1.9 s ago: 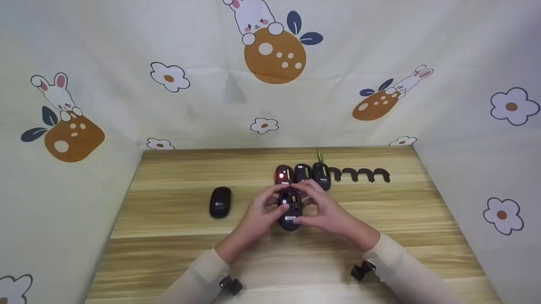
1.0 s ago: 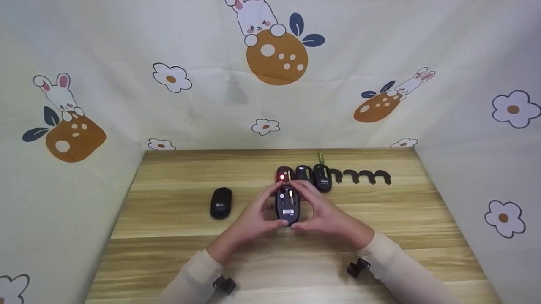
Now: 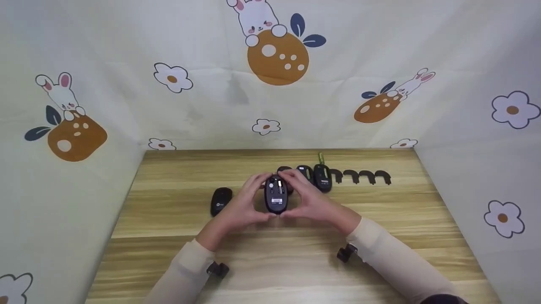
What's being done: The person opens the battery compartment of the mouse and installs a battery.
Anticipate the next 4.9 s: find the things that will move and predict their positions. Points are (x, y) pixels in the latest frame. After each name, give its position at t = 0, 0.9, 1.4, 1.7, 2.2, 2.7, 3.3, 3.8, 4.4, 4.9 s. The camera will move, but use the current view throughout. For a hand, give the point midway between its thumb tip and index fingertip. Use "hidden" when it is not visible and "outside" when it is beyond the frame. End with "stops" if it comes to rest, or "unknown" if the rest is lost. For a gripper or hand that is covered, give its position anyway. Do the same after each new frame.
black wireless mouse with white label: (276, 194) (267, 183) stops
left hand: (270, 197) (260, 185) (262, 184) (262, 185) (263, 185) (265, 186) (264, 185) (253, 185) (227, 195) (218, 204)
right hand: (276, 196) (267, 185) (265, 184) (265, 184) (264, 185) (263, 186) (264, 186) (263, 186) (244, 203) (229, 207)

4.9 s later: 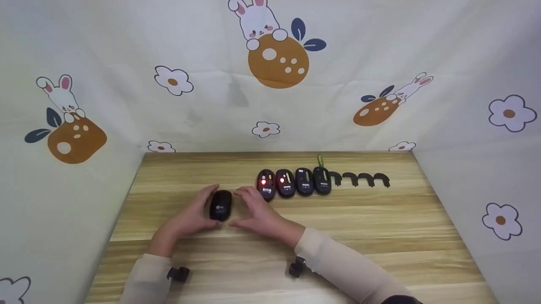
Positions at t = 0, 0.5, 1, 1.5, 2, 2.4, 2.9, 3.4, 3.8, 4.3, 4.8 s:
black wireless mouse with logo: (221, 205) (222, 204) (223, 203) (227, 201) (233, 201) (244, 203) (260, 207) (275, 209) (284, 210) (288, 209) (289, 208)
left hand: (217, 207) (215, 208) (218, 208) (220, 207) (226, 207) (236, 209) (251, 210) (268, 212) (276, 214) (281, 213) (282, 212)
right hand: (229, 210) (223, 207) (220, 210) (222, 209) (228, 209) (239, 209) (256, 210) (273, 212) (281, 213) (285, 213) (287, 214)

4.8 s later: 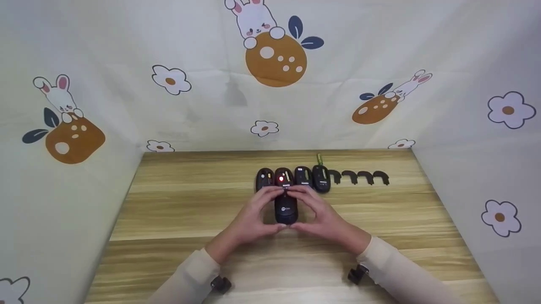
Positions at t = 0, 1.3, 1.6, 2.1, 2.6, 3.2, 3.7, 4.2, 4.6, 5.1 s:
black battery cover: hidden hidden hidden (289, 198) (289, 199) (289, 199) (291, 197) (297, 193) (310, 189) (336, 178)
right hand: (286, 212) (291, 206) (289, 206) (287, 203) (286, 205) (285, 205) (288, 202) (296, 196) (309, 191) (336, 184)

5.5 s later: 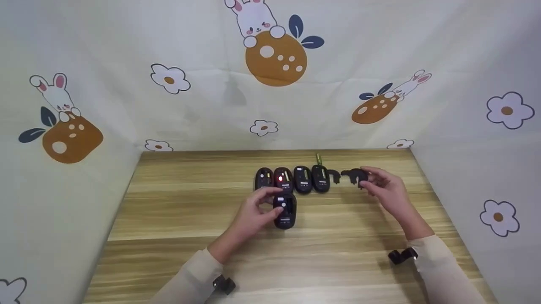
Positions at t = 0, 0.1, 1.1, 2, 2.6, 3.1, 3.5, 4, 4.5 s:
black battery cover: (358, 175) (367, 173) (395, 173) stops
right hand: (358, 178) (366, 176) (396, 174) (394, 177) (394, 178) (395, 175) (382, 167) (355, 159) (332, 155)

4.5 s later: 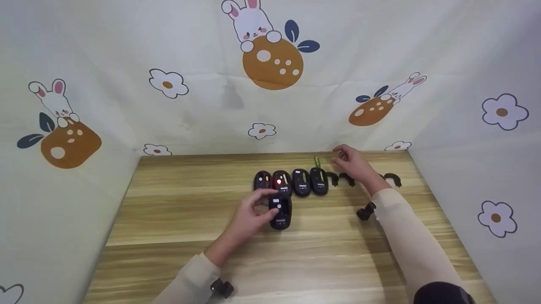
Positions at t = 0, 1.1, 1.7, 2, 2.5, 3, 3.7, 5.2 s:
green battery: (317, 161) (317, 160) (318, 158) (320, 154) (319, 155) (311, 165) (303, 180) (288, 203)
right hand: (330, 158) (312, 159) (312, 162) (316, 157) (315, 155) (306, 167) (299, 183) (284, 202)

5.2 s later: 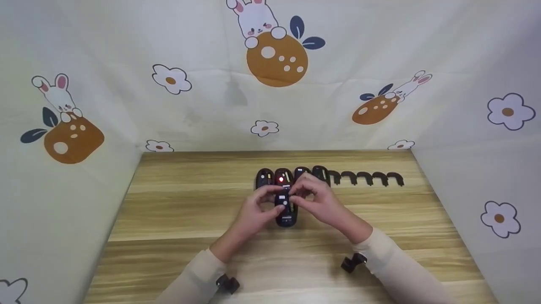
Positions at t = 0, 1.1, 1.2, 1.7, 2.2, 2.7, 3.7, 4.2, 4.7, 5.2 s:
black wireless mouse with logo: (286, 208) (285, 208) (285, 208) (286, 208) (282, 205) (282, 204) (269, 200) (258, 193) (249, 189) (244, 185)
green battery: (292, 201) (291, 205) (291, 205) (292, 204) (287, 199) (287, 197) (274, 194) (263, 187) (255, 182) (249, 180)
left hand: (281, 201) (280, 202) (281, 201) (281, 201) (277, 195) (278, 197) (264, 204) (252, 197) (243, 192) (238, 189)
right hand: (286, 200) (284, 198) (284, 198) (285, 197) (281, 205) (280, 206) (269, 203) (260, 196) (252, 190) (243, 189)

